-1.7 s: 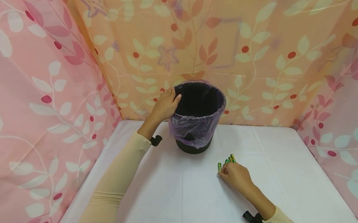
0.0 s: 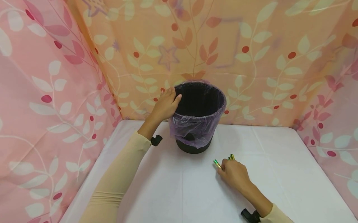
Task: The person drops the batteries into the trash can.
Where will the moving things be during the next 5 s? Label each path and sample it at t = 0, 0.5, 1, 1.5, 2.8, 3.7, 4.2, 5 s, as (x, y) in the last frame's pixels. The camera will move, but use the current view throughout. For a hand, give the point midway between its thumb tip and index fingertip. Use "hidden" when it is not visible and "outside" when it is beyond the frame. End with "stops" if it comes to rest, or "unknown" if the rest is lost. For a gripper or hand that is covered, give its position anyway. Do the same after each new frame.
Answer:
green and yellow battery: (217, 164) (218, 158) (220, 151) (220, 147) (218, 123) (214, 100) (210, 97) hidden
right hand: (222, 171) (222, 166) (224, 159) (225, 156) (224, 131) (220, 108) (215, 104) (210, 100)

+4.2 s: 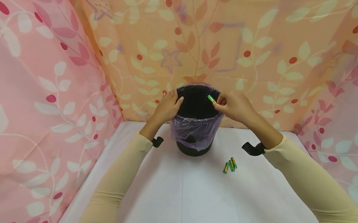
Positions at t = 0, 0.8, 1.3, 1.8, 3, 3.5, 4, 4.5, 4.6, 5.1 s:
right hand: (217, 106) (212, 102) (215, 106) (218, 114) (224, 149) (225, 157) (227, 164) (228, 167) stops

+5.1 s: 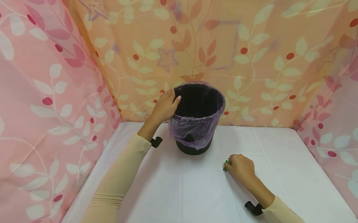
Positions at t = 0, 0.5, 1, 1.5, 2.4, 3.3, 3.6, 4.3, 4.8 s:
green and yellow battery: (226, 165) (226, 165) (225, 164) (223, 163) (222, 154) (220, 142) (220, 137) (218, 124) (215, 113)
right hand: (229, 168) (228, 168) (227, 169) (226, 168) (223, 157) (222, 146) (221, 140) (219, 126) (217, 115)

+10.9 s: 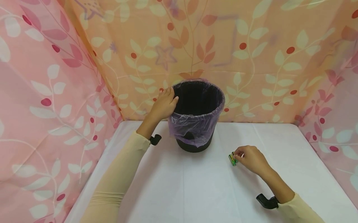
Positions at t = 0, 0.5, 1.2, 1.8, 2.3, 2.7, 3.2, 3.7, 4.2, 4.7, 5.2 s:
green and yellow battery: (232, 160) (232, 160) (231, 159) (230, 159) (230, 155) (231, 151) (231, 148) (229, 142) (227, 138) (222, 132) (219, 123)
right hand: (234, 158) (234, 162) (233, 164) (233, 164) (233, 158) (232, 152) (232, 149) (231, 143) (229, 139) (226, 132) (222, 122)

